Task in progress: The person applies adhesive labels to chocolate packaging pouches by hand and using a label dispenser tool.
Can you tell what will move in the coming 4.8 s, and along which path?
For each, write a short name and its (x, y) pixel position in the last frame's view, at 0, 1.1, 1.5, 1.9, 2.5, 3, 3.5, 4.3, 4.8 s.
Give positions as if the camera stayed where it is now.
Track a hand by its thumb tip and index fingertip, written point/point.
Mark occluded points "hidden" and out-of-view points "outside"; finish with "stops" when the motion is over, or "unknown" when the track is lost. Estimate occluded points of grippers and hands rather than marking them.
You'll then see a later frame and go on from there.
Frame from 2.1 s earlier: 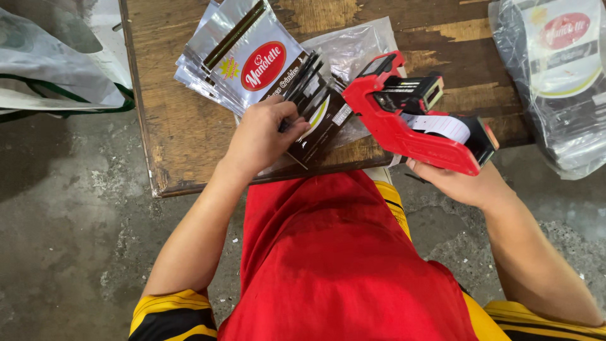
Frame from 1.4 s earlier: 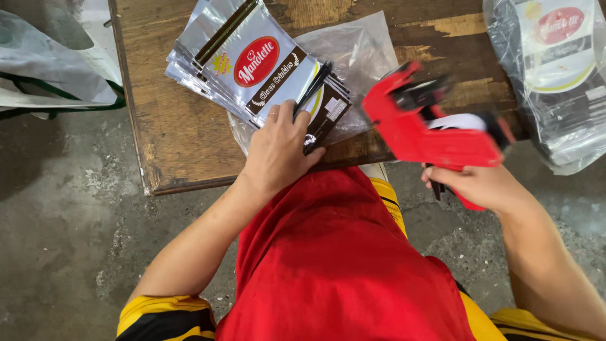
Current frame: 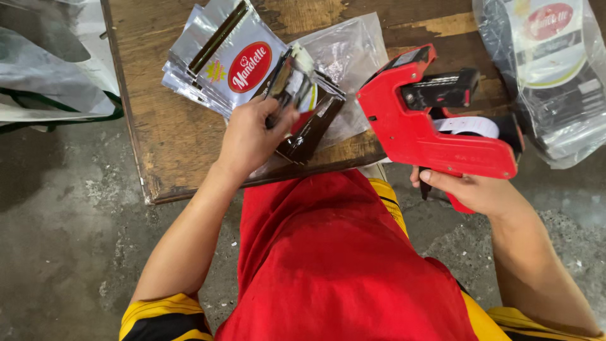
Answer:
red label gun: (434, 128) (417, 120) (386, 123) (427, 124) (417, 123) (453, 110) (437, 85) (443, 87) (443, 87)
thick stack of Manolette pouches: (258, 81) (251, 83) (254, 81) (254, 79) (254, 80) (252, 82) (238, 93) (257, 95) (231, 76)
left hand: (294, 115)/(278, 121) (281, 120)/(283, 105) (305, 144)/(295, 126) (281, 112)/(274, 107) (296, 132)/(290, 124) (291, 128)/(284, 118) (287, 135)/(283, 128) (283, 122)/(277, 119) (260, 105)/(253, 103)
right hand: (423, 176)/(417, 169) (413, 169)/(410, 161) (406, 164)/(408, 136) (418, 171)/(413, 163) (416, 171)/(415, 155) (445, 162)/(427, 157) (457, 122)/(466, 120) (333, 113)/(330, 95) (327, 114)/(324, 99)

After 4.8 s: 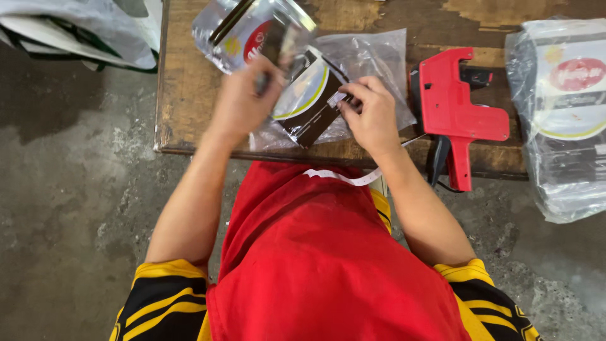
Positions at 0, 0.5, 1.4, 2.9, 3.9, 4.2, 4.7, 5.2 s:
thick stack of Manolette pouches: (260, 36) (309, 29) (382, 17) stops
stack of Manolette pouches: (298, 90) (297, 83) (274, 74) (273, 70) (266, 68) stops
right hand: (341, 103)/(342, 88) (346, 104)/(347, 88) (355, 97)/(348, 78) (355, 91)/(348, 74) (352, 94)/(343, 65) (348, 92)/(341, 64) (336, 105)/(330, 68) (329, 88)/(337, 71)

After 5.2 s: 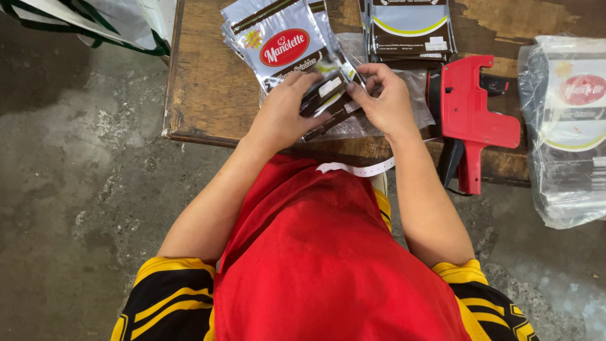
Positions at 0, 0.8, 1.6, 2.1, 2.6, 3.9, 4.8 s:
stack of Manolette pouches: (294, 63) (288, 62) (283, 64) (284, 61) (282, 62) stops
left hand: (324, 114)/(316, 76) (319, 101)/(316, 75) (289, 87)/(288, 54) (320, 113)/(307, 74) (325, 114)/(304, 65) (309, 105)/(306, 67) (302, 82)/(287, 91)
right hand: (349, 89)/(358, 73) (356, 65)/(350, 53) (363, 89)/(359, 70) (356, 87)/(354, 65) (360, 83)/(358, 64) (372, 71)/(365, 61) (363, 96)/(364, 86)

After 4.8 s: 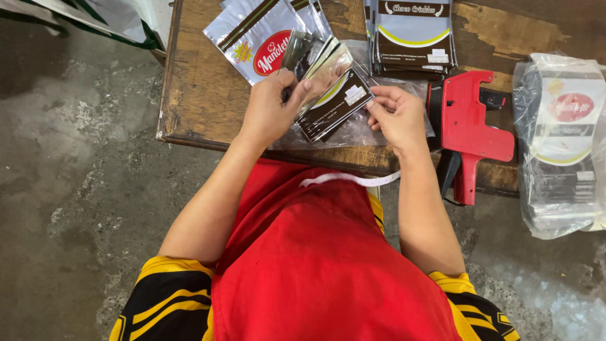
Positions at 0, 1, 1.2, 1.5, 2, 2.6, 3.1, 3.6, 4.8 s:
red label gun: (470, 126) (470, 126) (470, 126) (470, 126) (470, 126) (470, 126) (470, 126) (470, 126) (482, 142)
stack of Manolette pouches: (289, 66) (289, 68) (289, 67) (288, 66) (291, 64) (294, 63) (345, 37) (494, 18) (491, 24)
thin stack of Manolette pouches: hidden hidden hidden hidden hidden hidden (283, 67) (301, 68) (294, 58)
left hand: (309, 84)/(294, 92) (338, 119)/(320, 88) (339, 122)/(323, 87) (336, 123)/(322, 87) (289, 92)/(265, 38) (311, 104)/(314, 69) (322, 120)/(310, 83) (327, 141)/(318, 95) (323, 141)/(331, 112)
right hand: (367, 103)/(368, 92) (370, 91)/(364, 97) (365, 95)/(365, 96) (369, 89)/(363, 89) (373, 90)/(370, 94) (374, 89)/(368, 94) (400, 72)/(410, 74) (526, 46)/(530, 42) (437, 184)/(440, 164)

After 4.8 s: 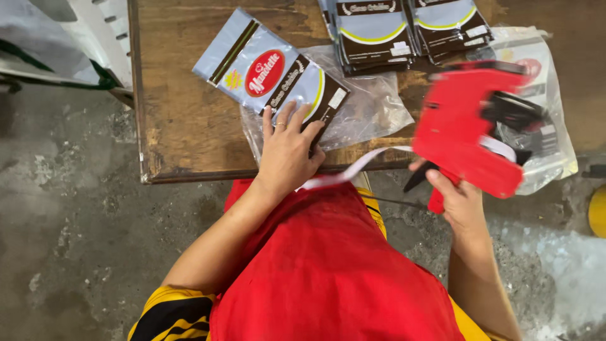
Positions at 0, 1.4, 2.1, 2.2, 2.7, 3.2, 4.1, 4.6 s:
red label gun: (469, 128) (436, 131) stops
thin stack of Manolette pouches: (275, 81) outside hidden hidden hidden hidden hidden hidden
black charger with white cable: hidden hidden hidden hidden outside outside outside (583, 15)
left hand: (318, 153)/(320, 124) (364, 32)/(365, 26) (328, 98)/(310, 47) (336, 82)/(316, 34) (341, 80)/(329, 42) (339, 79)/(328, 38) (334, 77)/(329, 39) (333, 74)/(327, 33)
right hand: (434, 173)/(433, 154) (461, 81)/(468, 52) (372, 60)/(402, 29) (370, 64)/(396, 29) outside outside outside outside

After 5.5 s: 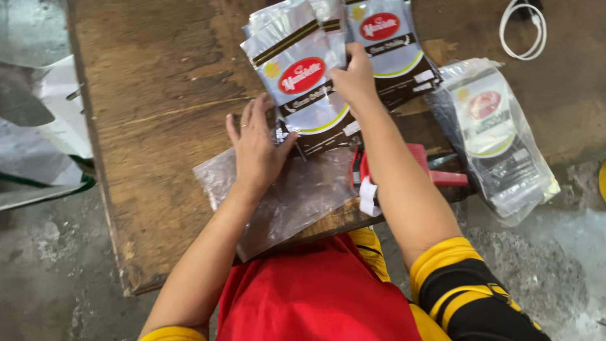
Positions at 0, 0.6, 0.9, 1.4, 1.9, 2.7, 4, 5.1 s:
red label gun: (409, 169) (409, 169) (409, 169) (409, 169) (409, 169) (263, 59) (252, 74) (252, 74)
thick stack of Manolette pouches: (307, 83) (301, 85) (290, 78) (209, 75) (230, 68) (218, 70) (224, 84) (224, 84)
stack of Manolette pouches: (386, 44) (386, 44) (386, 44) (372, 38) (394, 35) (394, 35) (376, 44) (325, 189)
empty clear plastic bag: (279, 194) (279, 194) (279, 194) (279, 194) (279, 194) (279, 194) (326, 148) (284, 246)
left hand: (294, 136)/(261, 95) (293, 137)/(265, 93) (290, 99)/(272, 73) (210, 89)/(180, 69) (220, 86)/(164, 56) (209, 97)/(184, 67) (369, 148)/(370, 98) (292, 176)/(250, 136)
right hand: (332, 72)/(340, 54) (315, 72)/(315, 70) (320, 65)/(314, 56) (384, 31)/outside (440, 201)/(438, 145) (303, 100)/(305, 52) (374, 40)/(389, 11) (312, 146)/(311, 132)

